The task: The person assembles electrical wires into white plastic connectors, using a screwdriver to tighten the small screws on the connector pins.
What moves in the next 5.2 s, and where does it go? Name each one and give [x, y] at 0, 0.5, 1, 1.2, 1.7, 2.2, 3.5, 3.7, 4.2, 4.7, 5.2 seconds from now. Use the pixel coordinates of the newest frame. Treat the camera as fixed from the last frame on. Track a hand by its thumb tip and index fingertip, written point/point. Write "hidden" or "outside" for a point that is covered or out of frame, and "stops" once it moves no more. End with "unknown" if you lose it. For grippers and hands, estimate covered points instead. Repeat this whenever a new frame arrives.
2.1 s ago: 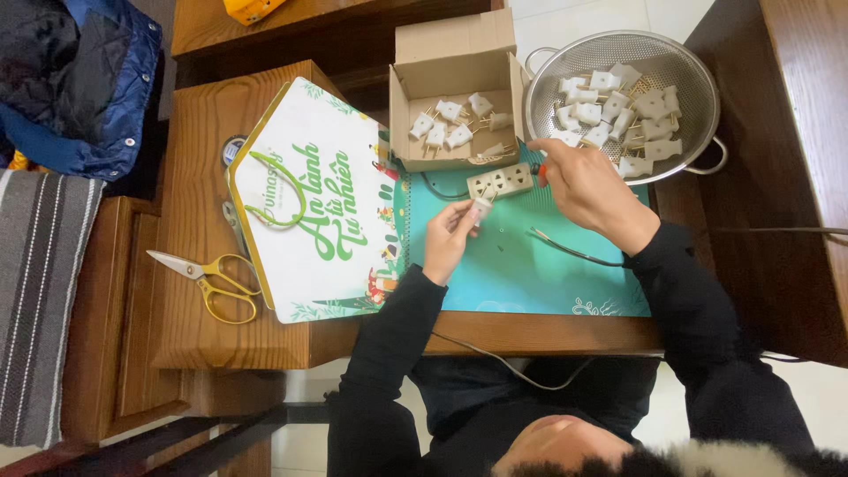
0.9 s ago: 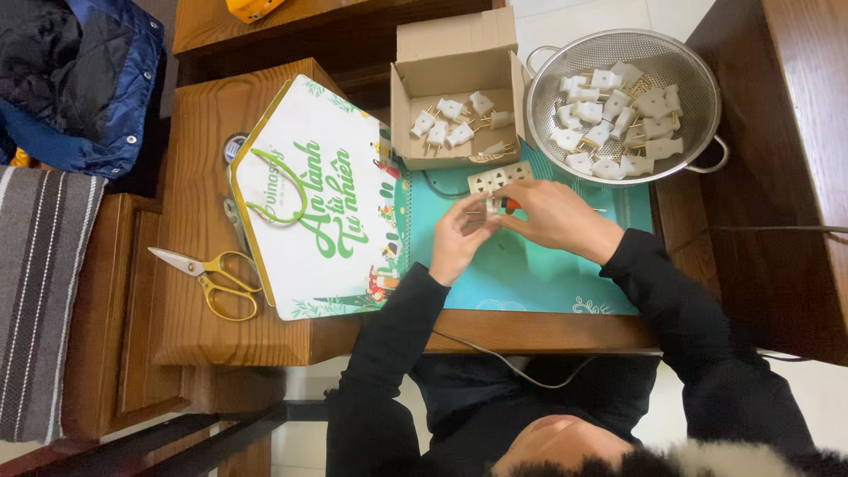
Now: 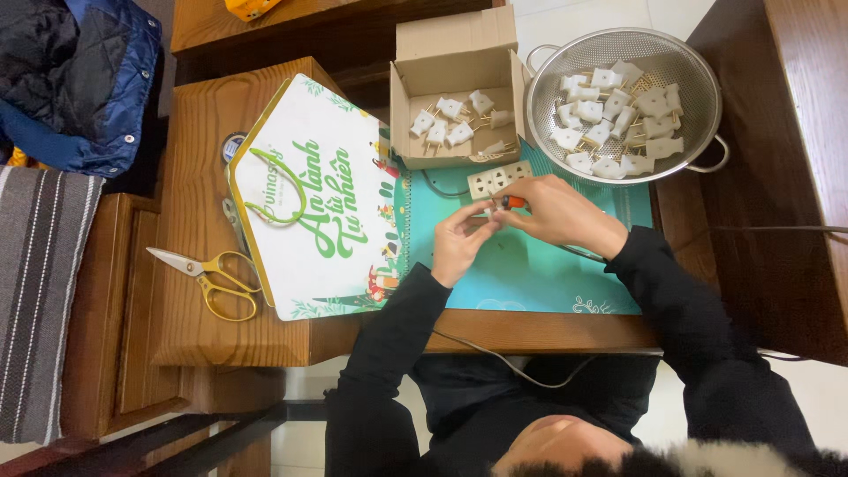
orange screwdriver: [514, 203] [514, 201] [520, 200] [528, 197] [524, 208] [522, 207] [548, 214] [558, 215] [596, 217] stops
white plug shell half: [492, 211] [490, 214] [491, 215] [485, 213] [474, 220] hidden hidden hidden hidden hidden [476, 220]
white plug shell half: [498, 207] [497, 212] [499, 212] [506, 216] [521, 226] [516, 235] stops
left hand: [499, 224]/[490, 201] [503, 226]/[494, 203] [498, 225]/[497, 202] [488, 220]/[490, 200] [475, 219]/[476, 208] [496, 229]/[496, 224] [497, 220]/[501, 215] [494, 221]/[495, 203] [496, 228]/[509, 212] [483, 227]/[505, 211] [467, 216]/[483, 199]
right hand: [492, 216]/[496, 208] [507, 212]/[500, 205] [510, 212]/[507, 206] [526, 206]/[528, 207] [523, 221]/[528, 220] [520, 218]/[521, 215] [569, 205]/[566, 212] [537, 206]/[534, 212] [504, 238]/[506, 237] [505, 239]/[503, 238] [512, 231]/[513, 222]

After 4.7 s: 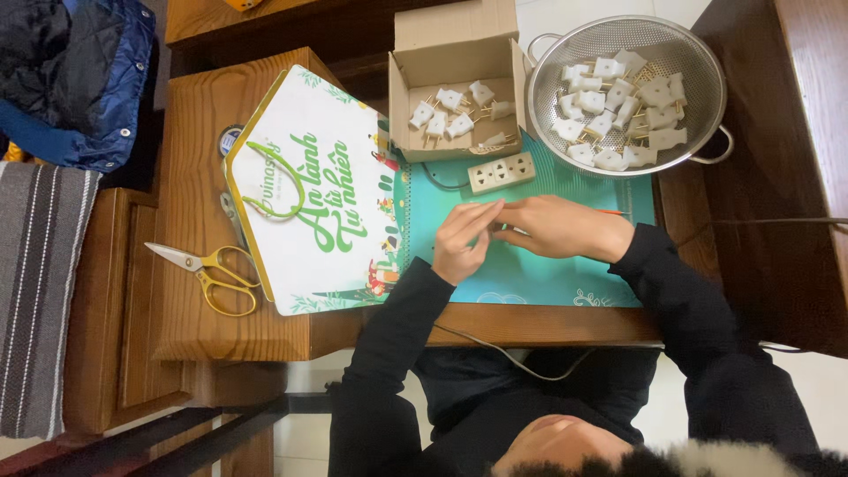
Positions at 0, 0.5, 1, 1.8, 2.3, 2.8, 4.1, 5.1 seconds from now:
orange screwdriver: [606, 212] [606, 212] [606, 212] [606, 212] [577, 209] [554, 206] [533, 182] [536, 186]
white plug shell half: hidden [474, 213] [477, 213] [478, 212] [468, 207] [459, 203] hidden hidden
brass plug pin: hidden hidden hidden hidden [496, 185] [479, 184] stops
left hand: [481, 220]/[503, 205] [465, 210]/[482, 192] [471, 210]/[488, 200] [469, 209]/[485, 201] [501, 201]/[496, 180] [476, 188]/[479, 183] stops
right hand: [503, 233]/[501, 232] [511, 224]/[512, 215] [526, 216]/[517, 211] [532, 206]/[522, 198] [503, 191]/[501, 187] [532, 200]/[533, 181] [553, 183]/[548, 176] [554, 180]/[553, 177]

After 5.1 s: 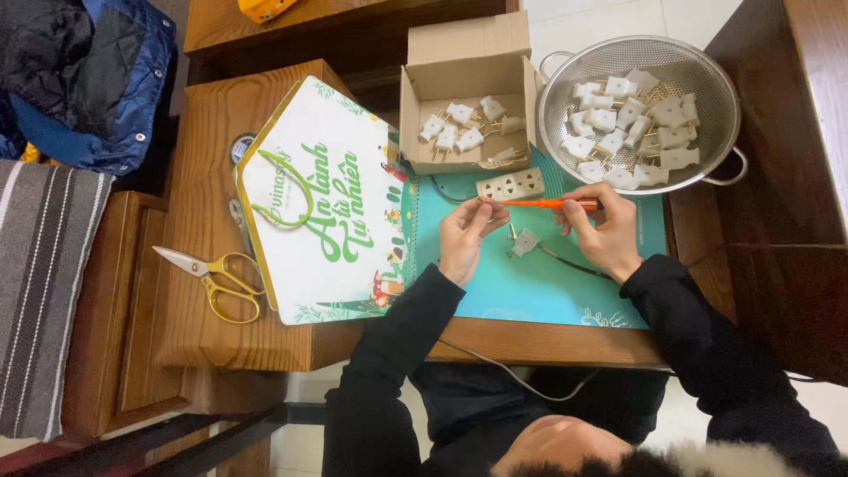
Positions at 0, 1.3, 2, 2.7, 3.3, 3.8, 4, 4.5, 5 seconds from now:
right hand: [567, 198]/[566, 195] [567, 199]/[564, 198] [569, 196]/[563, 195] [553, 211]/[554, 202] [553, 210]/[556, 196] [565, 204]/[562, 193] [562, 206]/[560, 191] [567, 203]/[563, 191] [571, 199]/[569, 191]

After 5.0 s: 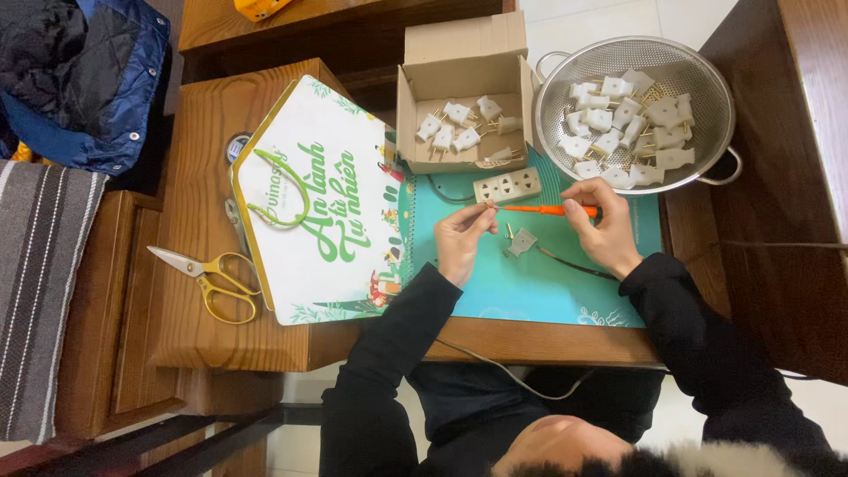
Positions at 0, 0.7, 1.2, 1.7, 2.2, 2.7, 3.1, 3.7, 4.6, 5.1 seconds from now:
right hand: [567, 199]/[565, 191] [574, 193]/[567, 195] [562, 204]/[572, 188] [569, 202]/[570, 193] [563, 207]/[570, 192] [564, 204]/[566, 194] [568, 204]/[571, 193] [564, 207]/[575, 192] [564, 205]/[575, 200] [573, 200]/[572, 208]

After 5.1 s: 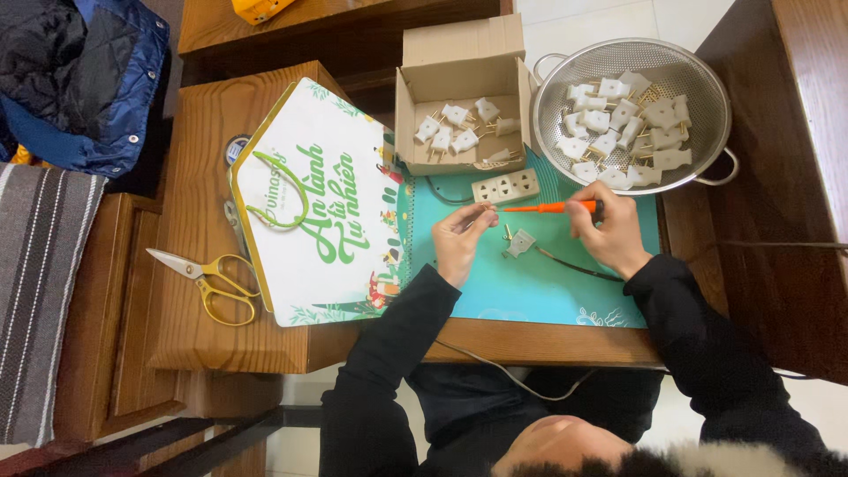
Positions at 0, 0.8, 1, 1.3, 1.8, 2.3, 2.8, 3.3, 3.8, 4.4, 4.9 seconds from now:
orange screwdriver: [550, 207] [550, 209] [550, 209] [554, 208] [582, 225] [557, 248] [557, 248] stops
black electrical cable: [576, 268] [576, 268] [576, 268] [576, 268] [576, 268] [535, 240] hidden hidden hidden hidden hidden
brass plug pin: [493, 209] [495, 210] [499, 213] [498, 212] [509, 223] [523, 236] stops
left hand: [494, 214]/[488, 203] [496, 216]/[489, 202] [502, 220]/[496, 207] [499, 218]/[494, 206] [514, 230]/[509, 215] [527, 249]/[524, 228] [523, 242]/[522, 228] stops
right hand: [571, 201]/[571, 209] [567, 206]/[570, 200] [569, 204]/[569, 203] [571, 200]/[572, 201] [573, 229]/[578, 222] [536, 236]/[535, 233] [535, 236]/[531, 238] stops

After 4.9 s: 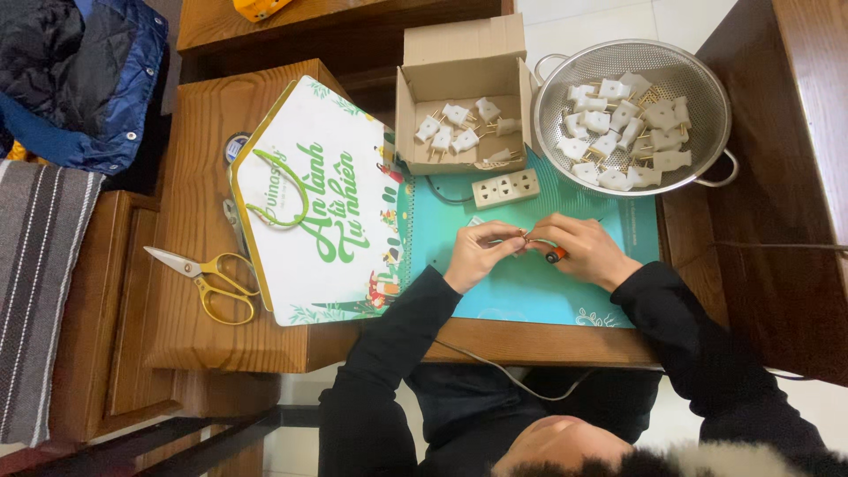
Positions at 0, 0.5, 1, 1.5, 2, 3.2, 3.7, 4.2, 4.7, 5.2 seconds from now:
orange screwdriver: [556, 254] [557, 253] [556, 254] [559, 248] [555, 218] [566, 222] stops
black electrical cable: hidden hidden hidden [541, 240] [559, 260] [557, 242] [592, 275] [641, 256] stops
brass plug pin: [525, 237] [525, 237] [526, 238] [528, 239] [511, 228] [510, 225] [515, 228] [534, 244] [538, 263] [539, 268]
left hand: [525, 242]/[524, 232] [523, 242]/[524, 232] [524, 242]/[523, 231] [523, 241]/[525, 233] [505, 222]/[504, 198] [501, 222]/[501, 202] [513, 231]/[511, 213] [530, 248]/[529, 236] [536, 268]/[538, 256] [536, 272]/[540, 263]
right hand: [535, 239]/[530, 239] [535, 239]/[529, 239] [538, 239]/[533, 242] [536, 237]/[535, 235] [548, 225]/[548, 206] [547, 250]/[551, 239] [546, 223]/[541, 216] [550, 216]/[548, 208] stops

